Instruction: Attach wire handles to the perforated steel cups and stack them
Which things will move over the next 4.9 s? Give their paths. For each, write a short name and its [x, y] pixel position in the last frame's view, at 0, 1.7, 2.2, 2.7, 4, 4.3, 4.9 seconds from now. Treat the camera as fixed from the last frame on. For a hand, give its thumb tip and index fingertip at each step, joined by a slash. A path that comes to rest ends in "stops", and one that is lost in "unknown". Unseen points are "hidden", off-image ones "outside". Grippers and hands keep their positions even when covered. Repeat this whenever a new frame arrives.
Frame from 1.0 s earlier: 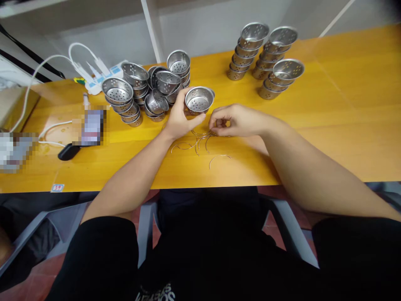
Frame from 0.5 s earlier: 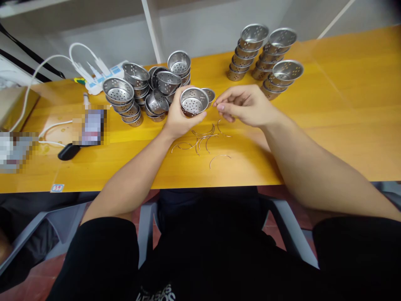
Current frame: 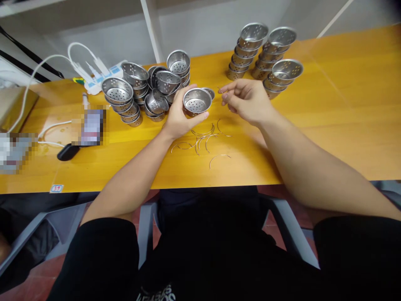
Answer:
perforated steel cup: [197, 102] [198, 104] [196, 105] [202, 109] [204, 112] [206, 113] [200, 111]
curved wire handle: [218, 89] [217, 89] [215, 92] [214, 101] [210, 105] stops
left hand: [201, 118]/[192, 88] [204, 119]/[197, 90] [206, 120]/[196, 93] [211, 127]/[203, 98] [216, 130]/[205, 103] [218, 132]/[207, 103] [214, 123]/[205, 105]
right hand: [213, 96]/[221, 95] [221, 92]/[224, 93] [216, 98]/[221, 95] [204, 110]/[214, 102] [206, 108]/[210, 107] [205, 105]/[210, 106] [209, 117]/[214, 110]

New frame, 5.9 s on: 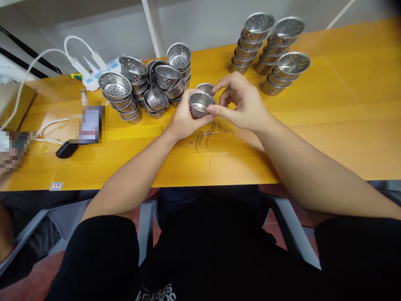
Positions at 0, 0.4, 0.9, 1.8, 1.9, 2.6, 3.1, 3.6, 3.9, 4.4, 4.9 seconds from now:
perforated steel cup: [201, 105] [201, 105] [199, 104] [205, 86] [205, 86] [206, 86] [207, 82] stops
perforated steel cup: [293, 65] [293, 65] [293, 65] [293, 65] [293, 65] [293, 65] [293, 65] [290, 64] [294, 61] [228, 83] [196, 94]
left hand: [213, 120]/[201, 94] [213, 117]/[201, 92] [213, 117]/[201, 88] [204, 112]/[195, 92] [204, 113]/[196, 93] [203, 114]/[199, 98] [205, 120]/[207, 109] [205, 120]/[207, 109] [204, 119]/[206, 110] [210, 119]/[206, 90] [205, 107]/[193, 80]
right hand: [203, 114]/[212, 99] [203, 122]/[205, 115] [202, 119]/[209, 112] [206, 94]/[207, 92] [206, 94]/[206, 91] [207, 93]/[207, 91] [258, 67]/[270, 35] [265, 87]/[298, 56] [266, 88]/[305, 54] [215, 107]/[220, 72] [209, 121]/[209, 112]

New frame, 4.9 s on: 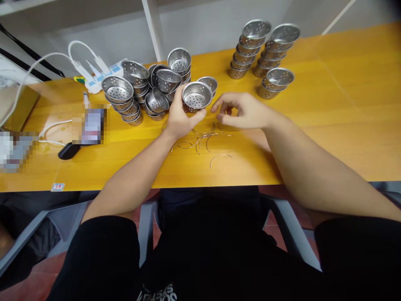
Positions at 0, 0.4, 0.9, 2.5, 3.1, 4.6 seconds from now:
perforated steel cup: [197, 97] [198, 97] [197, 97] hidden [197, 100] [204, 108]
curved wire handle: hidden hidden [203, 135] [217, 102] [216, 95] [213, 99]
left hand: [205, 110]/[194, 83] [201, 113]/[190, 83] [198, 114]/[186, 82] unknown
right hand: [209, 123]/[209, 114] [208, 139]/[204, 137] [208, 134]/[207, 138] [211, 108]/[217, 108] [209, 100]/[217, 100] [205, 104]/[215, 103]

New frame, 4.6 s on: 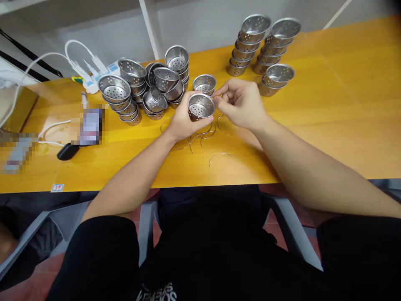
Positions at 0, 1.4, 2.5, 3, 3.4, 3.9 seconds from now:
curved wire handle: [212, 98] [203, 107] [202, 113] [207, 104] [205, 103] [202, 104]
left hand: [209, 124]/[203, 95] [212, 116]/[207, 104] [215, 127]/[208, 100] [209, 119]/[198, 88] [209, 118]/[198, 89] [211, 115]/[200, 90]
right hand: [204, 102]/[214, 102] [206, 113]/[209, 105] [204, 120]/[213, 113] [203, 111]/[211, 101] [204, 114]/[207, 105] [203, 122]/[197, 111]

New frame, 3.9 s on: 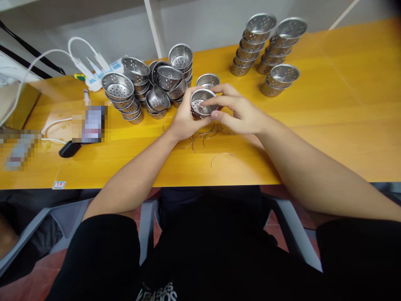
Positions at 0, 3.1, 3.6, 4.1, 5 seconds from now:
perforated steel cup: [202, 104] [206, 78] stops
perforated steel cup: [283, 76] [283, 74] [285, 70] [286, 66] [202, 100]
left hand: [213, 115]/[203, 89] [207, 117]/[208, 110] [207, 117]/[209, 110] [207, 117]/[208, 110] [205, 114]/[198, 87]
right hand: [206, 121]/[200, 111] [265, 92]/[280, 85] unknown

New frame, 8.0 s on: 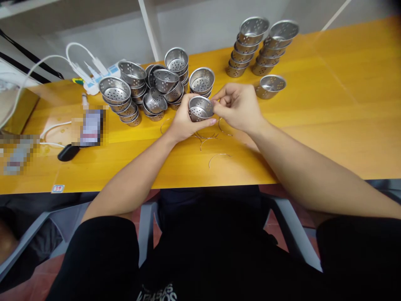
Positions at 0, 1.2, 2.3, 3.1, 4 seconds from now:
curved wire handle: [211, 102] [202, 112] [200, 110] [201, 108] [200, 106]
left hand: [210, 128]/[201, 98] [212, 125]/[204, 102] [209, 122]/[199, 96] [207, 122]/[198, 92] [207, 116]/[196, 90]
right hand: [200, 109]/[213, 106] [206, 113]/[213, 109] [201, 123]/[205, 115] [202, 124]/[198, 116] [203, 121]/[200, 110]

